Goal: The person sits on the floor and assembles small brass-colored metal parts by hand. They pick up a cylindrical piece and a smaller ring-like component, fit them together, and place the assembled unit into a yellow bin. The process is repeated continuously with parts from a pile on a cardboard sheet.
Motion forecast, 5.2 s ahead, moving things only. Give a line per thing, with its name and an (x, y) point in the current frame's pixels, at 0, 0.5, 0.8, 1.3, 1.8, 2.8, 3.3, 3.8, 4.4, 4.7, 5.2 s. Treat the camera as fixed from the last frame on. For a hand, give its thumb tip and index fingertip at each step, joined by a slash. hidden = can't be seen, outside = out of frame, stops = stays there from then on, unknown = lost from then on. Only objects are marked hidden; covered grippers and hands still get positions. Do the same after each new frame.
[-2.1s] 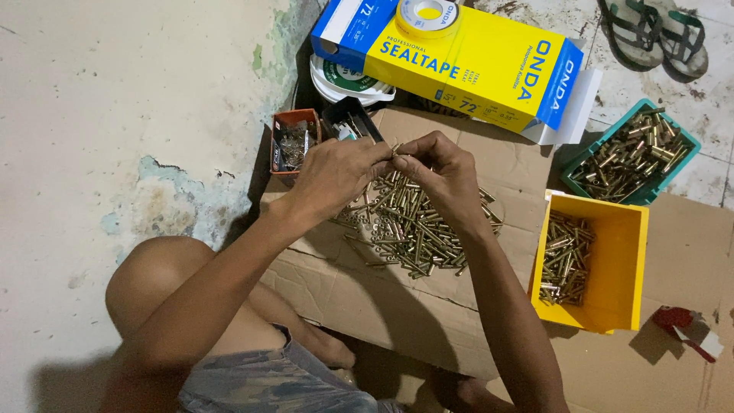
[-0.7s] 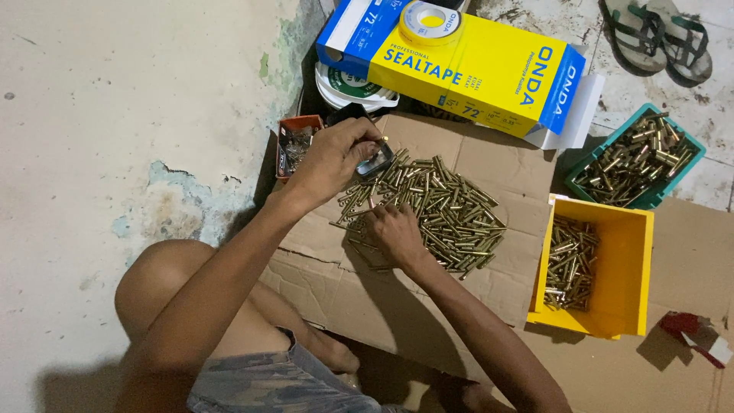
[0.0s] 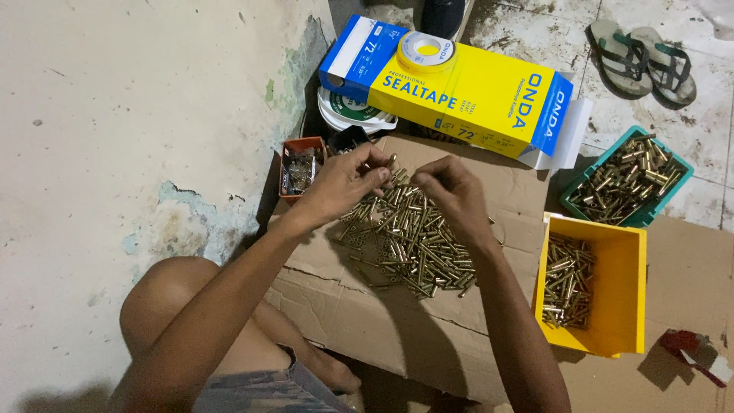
brass anchor bolt with sleeve: (391, 161) (401, 176) (404, 185) (403, 185) (389, 167) (380, 150) (382, 153) (382, 156) (391, 169) (388, 176) (392, 177)
left hand: (387, 169)/(391, 165) (397, 184)/(402, 184) (395, 185)/(402, 185) (400, 180)/(407, 178) (389, 162)/(393, 159) (378, 152)/(394, 140) (381, 154)/(389, 139) (385, 159)/(390, 146) (394, 169)/(398, 159) (397, 176)/(401, 168) (387, 178)/(392, 174)
right hand: (418, 179)/(417, 173) (414, 176)/(414, 168) (408, 186)/(412, 175) (404, 192)/(409, 178) (398, 190)/(405, 174) (370, 236)/(370, 234) (367, 235)/(373, 235) (365, 236)/(369, 235) (411, 170)/(409, 162) (402, 176)/(403, 171) (402, 178)/(405, 173)

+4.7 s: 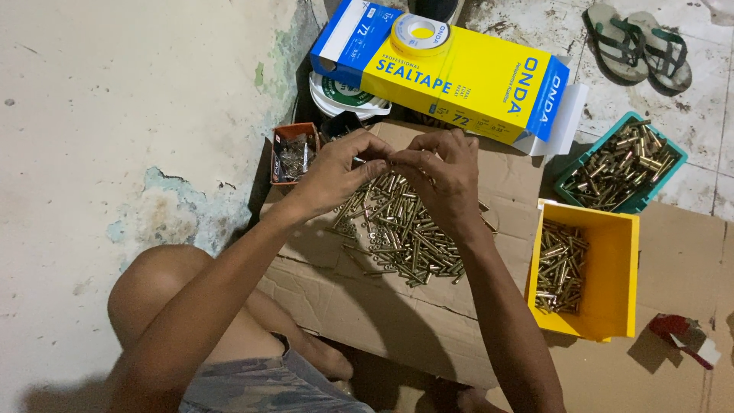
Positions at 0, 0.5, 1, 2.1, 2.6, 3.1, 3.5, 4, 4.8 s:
brass anchor bolt with sleeve: (381, 162) (385, 163) (388, 164) (389, 165) (393, 170) (396, 175) (397, 180) stops
small brass nut: (391, 159) (393, 161) (401, 163) (411, 164) (414, 170) (415, 174) (415, 179) stops
left hand: (390, 161)/(394, 153) (379, 164)/(385, 160) (383, 163)/(384, 160) (390, 166)/(389, 156) (391, 168)/(388, 162) (393, 174)/(391, 168) (392, 174)/(391, 172) stops
right hand: (395, 162)/(396, 156) (395, 164)/(398, 158) (402, 164)/(405, 160) (417, 166)/(417, 161) (421, 171)/(420, 164) (424, 173)/(420, 176) (421, 184)/(421, 173) (420, 181)/(418, 175) (420, 171)/(418, 192)

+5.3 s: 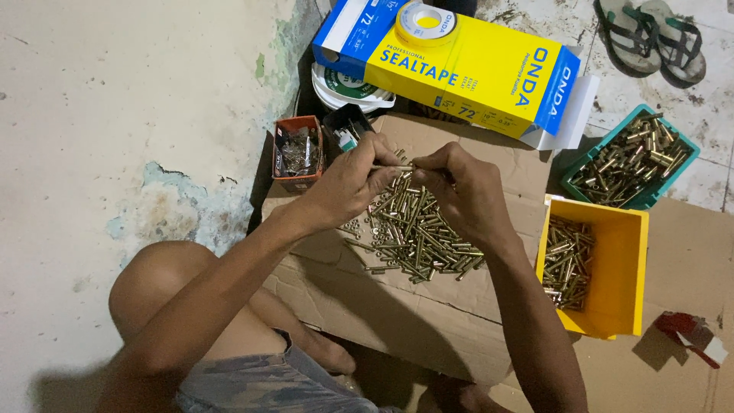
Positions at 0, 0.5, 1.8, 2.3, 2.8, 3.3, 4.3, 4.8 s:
brass anchor bolt with sleeve: (396, 168) (409, 168) hidden (599, 243) hidden hidden hidden hidden
brass threaded bolt: hidden hidden hidden hidden hidden hidden (398, 164) (420, 164)
brass sleeve tube: hidden hidden hidden hidden hidden hidden (424, 172) (448, 172)
left hand: (394, 165)/(393, 162) (408, 167)/(403, 162) (376, 193)/(374, 182) (359, 207)/(359, 193) (346, 201)/(361, 191) (384, 187)/(399, 165) (390, 164)/(391, 155) (406, 164)/(406, 154)
right hand: (416, 171)/(422, 169) (428, 172)/(430, 166) (631, 197)/(644, 208) (611, 243)/(612, 241) (610, 197)/(610, 202) (487, 171)/(485, 158) (426, 177)/(433, 171) (453, 164)/(459, 162)

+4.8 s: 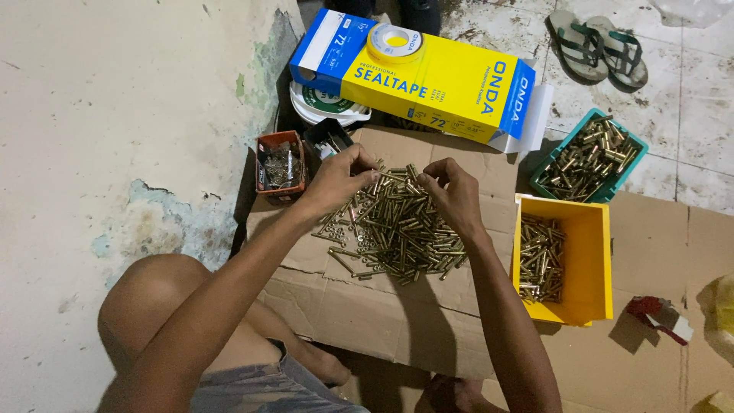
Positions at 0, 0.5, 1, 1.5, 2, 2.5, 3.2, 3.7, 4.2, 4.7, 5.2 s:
brass threaded bolt: (390, 176) (410, 168) (445, 168) (453, 167) (451, 162) (458, 165) (456, 176) (438, 185) (434, 184) (428, 184) (422, 186)
brass sleeve tube: (417, 181) (466, 163) (495, 167) (489, 167) (493, 173) (488, 169) (476, 180) (448, 189) hidden hidden hidden
left hand: (377, 176)/(376, 167) (398, 168)/(395, 160) (430, 167)/(425, 159) (438, 167)/(435, 158) (437, 161)/(430, 153) (440, 164)/(434, 156) (442, 176)/(439, 169) (438, 189)/(444, 184) (420, 181)/(419, 178) (413, 183)/(412, 180) (408, 184)/(408, 181)
right hand: (422, 174)/(427, 171) (478, 163)/(481, 152) (512, 164)/(513, 158) (503, 169)/(506, 162) (501, 174)/(509, 164) (499, 172)/(505, 164) (485, 184)/(492, 173) (447, 193)/(454, 185) (449, 202)/(453, 193) (461, 206)/(460, 201) (458, 204)/(455, 194)

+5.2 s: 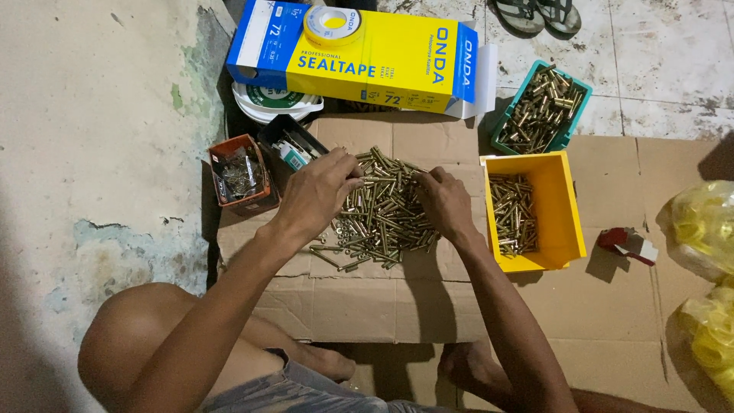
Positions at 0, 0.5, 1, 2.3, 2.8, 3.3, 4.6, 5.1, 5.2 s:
brass threaded bolt: (375, 180) (375, 186) (377, 188) (367, 191) (371, 190) (361, 187) (356, 183) stops
left hand: (361, 181)/(359, 178) (363, 186)/(360, 185) (360, 189)/(357, 187) (355, 192)/(352, 190) (361, 187)/(354, 187) (357, 184)/(348, 186) (342, 187)/(341, 183) (344, 181)/(341, 179) (342, 180)/(341, 177)
right hand: (418, 188)/(413, 178) (416, 192)/(410, 180) (407, 191)/(410, 182) (410, 174)/(416, 171) (424, 169)/(431, 163) (422, 184)/(424, 178) (411, 206)/(411, 192) (403, 224)/(401, 215) (403, 217)/(404, 208)

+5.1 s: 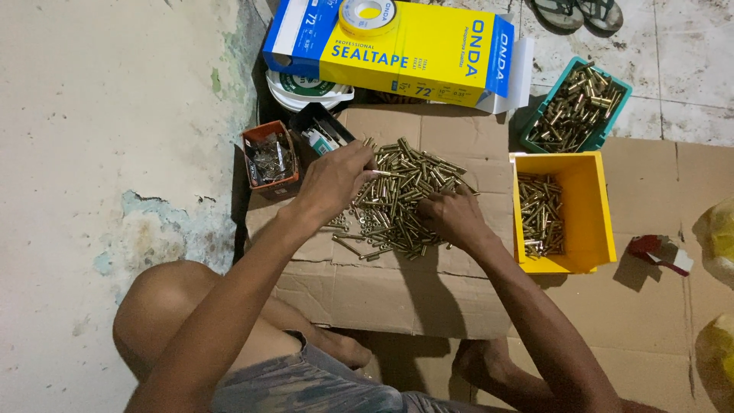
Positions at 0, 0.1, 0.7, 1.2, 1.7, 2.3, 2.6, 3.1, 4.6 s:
brass threaded bolt: (385, 173) (384, 171) (385, 172) (387, 172) (399, 170) (401, 169) (400, 170) (402, 169) (374, 146)
brass sleeve tube: hidden hidden hidden hidden (432, 169) (429, 167) (426, 167) (422, 167) (387, 144)
left hand: (374, 171)/(371, 169) (372, 169)/(371, 166) (373, 171)/(371, 169) (374, 170)/(371, 168) (380, 174)/(379, 171) (384, 170)/(384, 169) (384, 171)/(383, 170) (384, 171)/(383, 170) (356, 148)/(360, 145)
right hand: (427, 218)/(426, 209) (428, 211)/(429, 202) (442, 203)/(440, 193) (421, 240)/(429, 233) (435, 172)/(437, 162) (436, 169)/(438, 161) (433, 170)/(436, 160) (430, 171)/(434, 162) (374, 218)/(367, 215)

